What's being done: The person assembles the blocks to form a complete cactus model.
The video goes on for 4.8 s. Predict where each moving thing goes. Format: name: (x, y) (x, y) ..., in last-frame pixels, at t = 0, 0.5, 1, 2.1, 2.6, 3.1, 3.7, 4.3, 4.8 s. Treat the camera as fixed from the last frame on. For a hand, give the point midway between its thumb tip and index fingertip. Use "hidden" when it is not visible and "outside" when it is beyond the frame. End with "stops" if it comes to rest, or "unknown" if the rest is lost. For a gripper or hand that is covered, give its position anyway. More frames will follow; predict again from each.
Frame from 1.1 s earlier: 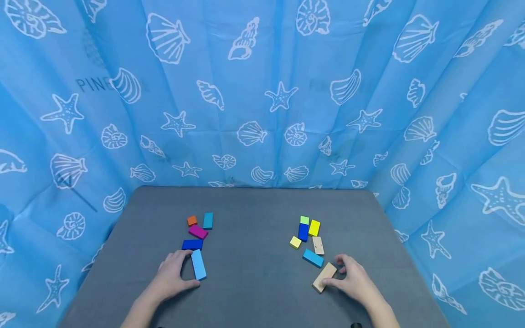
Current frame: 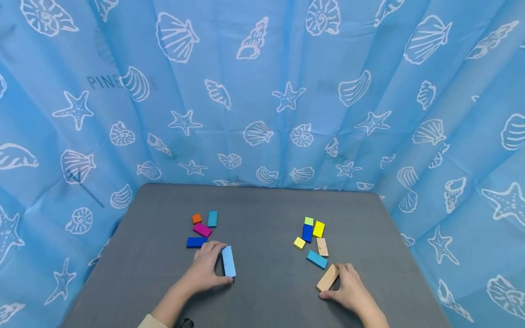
long light blue block: (229, 261) (257, 273) (261, 279) stops
long natural wood block: (327, 278) (328, 278) (331, 277) (286, 242) (266, 245) (264, 248) stops
left hand: (235, 262) (264, 273) (269, 280) (268, 282) (268, 282) (268, 282) (268, 283) (272, 270) (274, 272)
right hand: (331, 280) (332, 282) (335, 279) (290, 243) (271, 245) (268, 248) (268, 248) (271, 241) (287, 234)

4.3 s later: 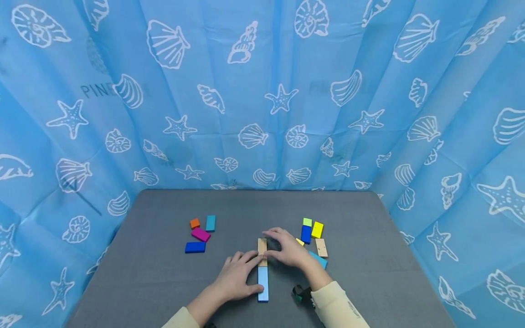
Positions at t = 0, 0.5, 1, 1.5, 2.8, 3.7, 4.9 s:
small pale yellow square block: (300, 242) (300, 242) (300, 242) (297, 243) (287, 236) (266, 230) (261, 234)
right hand: (269, 243) (285, 236) (299, 238) (302, 245) (291, 237) (270, 230) (268, 230)

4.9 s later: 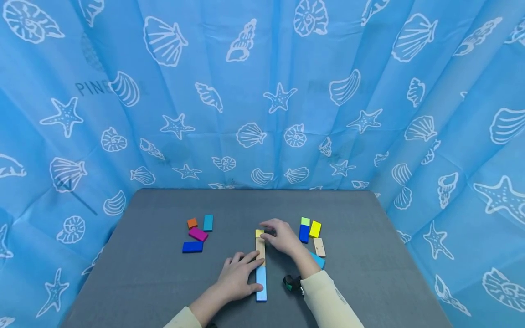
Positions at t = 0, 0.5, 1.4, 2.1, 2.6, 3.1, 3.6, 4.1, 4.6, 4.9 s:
teal rectangular block: (318, 261) (316, 260) (312, 260) (312, 257) (303, 248) (289, 243) (279, 238) (273, 240) stops
right hand: (266, 230) (288, 237) (315, 263) (316, 258) (305, 248) (292, 243) (281, 239) stops

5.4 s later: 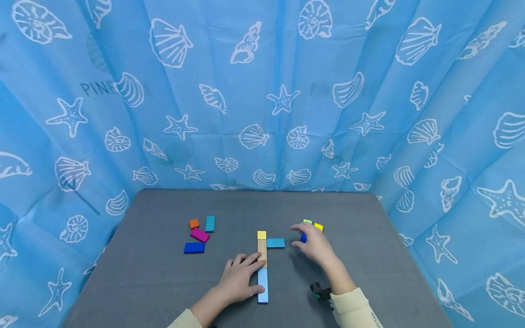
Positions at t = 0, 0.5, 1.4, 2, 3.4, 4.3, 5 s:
short natural wood block: (321, 247) (321, 247) (323, 251) (319, 244) (283, 228) stops
right hand: (297, 236) (317, 243) (326, 253) (323, 245) (286, 228) (284, 230) (306, 220)

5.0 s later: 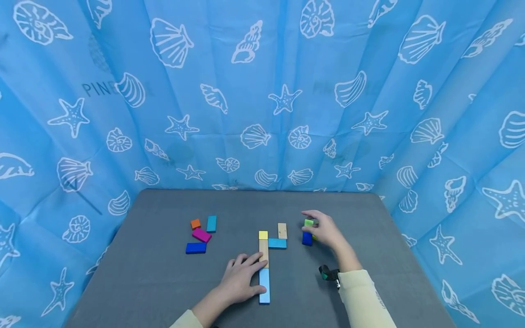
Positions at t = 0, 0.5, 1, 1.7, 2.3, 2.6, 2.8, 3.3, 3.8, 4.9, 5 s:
bright yellow rectangular block: (319, 230) (319, 230) (319, 231) (321, 224) (309, 217) (304, 213) (298, 212) (286, 209) (281, 214) stops
right hand: (307, 220) (321, 226) (323, 231) (325, 225) (315, 217) (308, 214) (303, 212) (291, 209) (286, 213) stops

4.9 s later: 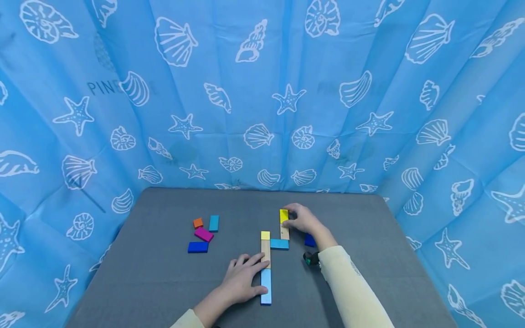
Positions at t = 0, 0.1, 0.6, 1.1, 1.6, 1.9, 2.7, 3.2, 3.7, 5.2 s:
dark blue rectangular block: (198, 247) (198, 247) (198, 247) (198, 247) (198, 247) (199, 247) (199, 247) (199, 238) (216, 228) (261, 219)
right hand: (288, 216) (288, 217) (287, 231) unknown

